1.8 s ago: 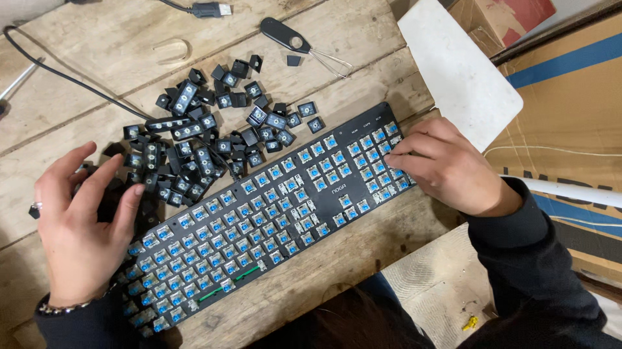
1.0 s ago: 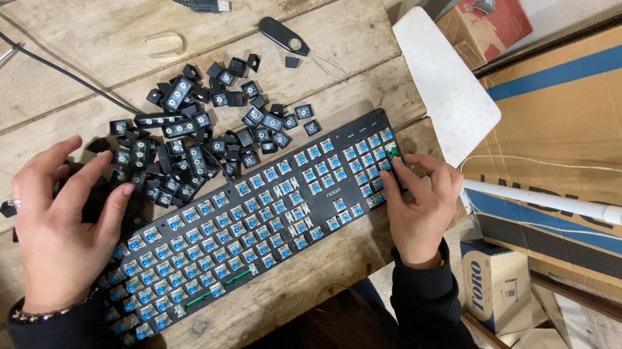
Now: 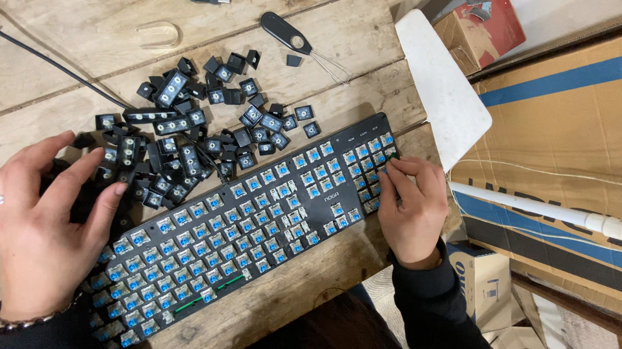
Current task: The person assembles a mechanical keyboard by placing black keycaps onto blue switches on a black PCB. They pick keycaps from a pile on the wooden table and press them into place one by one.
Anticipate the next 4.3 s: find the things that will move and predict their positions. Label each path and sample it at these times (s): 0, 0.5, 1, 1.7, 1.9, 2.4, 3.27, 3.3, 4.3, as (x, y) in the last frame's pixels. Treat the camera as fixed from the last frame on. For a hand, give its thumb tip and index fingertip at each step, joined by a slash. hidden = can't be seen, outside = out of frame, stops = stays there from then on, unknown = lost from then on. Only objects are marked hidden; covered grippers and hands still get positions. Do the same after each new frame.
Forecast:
long black spacebar keycap: hidden hidden hidden hidden hidden (12, 239) outside outside outside
left hand: (118, 179)/(97, 150) (120, 179)/(97, 152) (122, 181)/(98, 153) (20, 186)/(4, 160) outside outside outside outside (122, 205)/(114, 194)
right hand: (384, 169)/(386, 164) (381, 173)/(387, 164) (381, 169)/(387, 166) (275, 132)/(273, 134) (185, 147)/(189, 146) (263, 97)/(260, 103) (302, 72)/(286, 117) (301, 72)/(283, 123) (274, 95)/(257, 112)

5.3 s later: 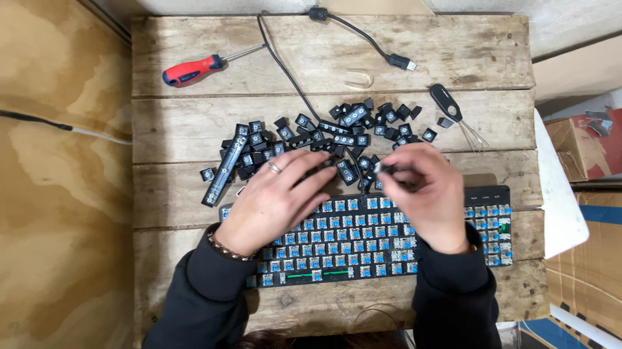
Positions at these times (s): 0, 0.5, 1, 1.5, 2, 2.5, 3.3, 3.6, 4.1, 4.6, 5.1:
blue keyboard switch: (378, 169) (363, 182) (346, 196) (345, 208) (347, 213) (374, 193) (382, 195) (495, 213) (513, 228) (507, 226) (506, 223)
small black keycap: (389, 170) (372, 183) (355, 197) (337, 212) (338, 217) (297, 164) hidden hidden hidden hidden hidden
left hand: (329, 197)/(333, 169) (335, 197)/(342, 190) (337, 198)/(346, 192) (340, 211)/(349, 204) (337, 215)/(346, 210) (294, 171)/(296, 154) (311, 179)/(313, 155) (313, 185)/(313, 156) (308, 179)/(310, 153) stops
right hand: (380, 175)/(382, 166) (341, 205)/(343, 163) (339, 202)/(334, 196) (340, 216)/(341, 213) (341, 222)/(342, 220) (371, 205)/(362, 188) (377, 200)/(370, 179) (489, 216)/(497, 213) (513, 228)/(521, 226) (506, 226)/(513, 224) (505, 230)/(514, 225)

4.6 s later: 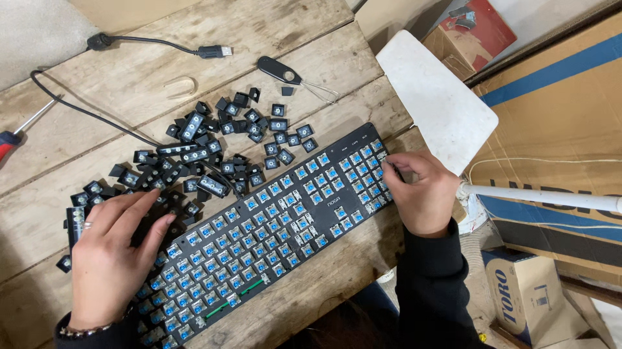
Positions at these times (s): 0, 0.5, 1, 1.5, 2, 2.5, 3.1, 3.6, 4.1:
right hand: (385, 161)/(389, 157) (386, 166)/(390, 158) (386, 161)/(387, 157) (387, 168)/(393, 159) (387, 162)/(389, 156) (388, 158)/(388, 147) (386, 167)/(384, 150) (384, 165)/(381, 149) (377, 186)/(390, 160)

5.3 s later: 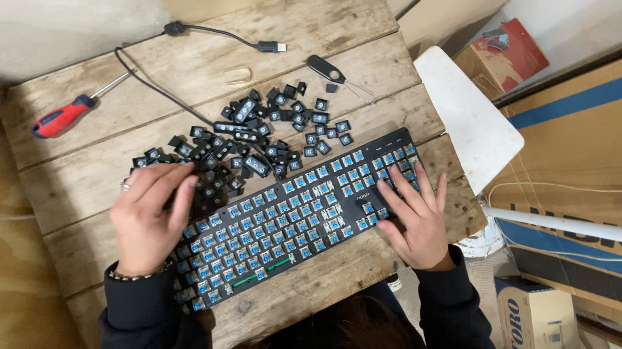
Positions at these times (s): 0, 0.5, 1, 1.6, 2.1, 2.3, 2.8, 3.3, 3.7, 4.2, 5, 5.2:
long black spacebar keycap: (133, 204) (133, 204) (146, 193) (199, 199) (216, 189) (237, 180) (265, 165) (230, 192) (237, 190) (233, 197) stops
left hand: (193, 178)/(192, 166) (89, 177)/(82, 166) (156, 216)/(136, 205) (183, 207)/(198, 202) (198, 196)/(213, 186) (215, 201)/(226, 180) (215, 201)/(230, 200) (207, 170)/(206, 164) (219, 182)/(222, 184) (187, 177)/(188, 173) (216, 183)/(211, 181) (206, 185)/(202, 184)
right hand: (378, 222)/(379, 182) (375, 207)/(375, 183) (218, 167)/(211, 159) (220, 179)/(238, 196) (236, 188)/(207, 156) (250, 179)/(240, 171) (286, 166)/(267, 152) (246, 192)/(229, 184) (244, 188)/(236, 184) (246, 186)/(240, 183) (234, 167)/(222, 158) (238, 171)/(229, 166)

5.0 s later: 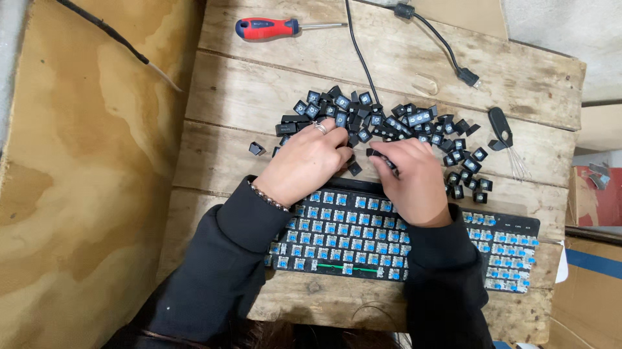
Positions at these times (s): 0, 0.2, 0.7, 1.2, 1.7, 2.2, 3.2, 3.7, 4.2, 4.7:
left hand: (345, 162)/(343, 157) (344, 160)/(340, 156) (345, 167)/(330, 168) (347, 164)/(333, 164) (347, 165)/(333, 161) (348, 161)/(346, 164) (356, 156)/(360, 146) (347, 131)/(347, 132) (278, 105)/(283, 103) (280, 104)/(285, 101)
right hand: (374, 159)/(371, 146) (375, 165)/(370, 156) (400, 155)/(390, 152) (388, 173)/(381, 159) (390, 176)/(386, 166) (397, 171)/(392, 162) (401, 162)/(397, 151) (401, 154)/(401, 146) (384, 152)/(380, 148) (371, 147)/(365, 146)

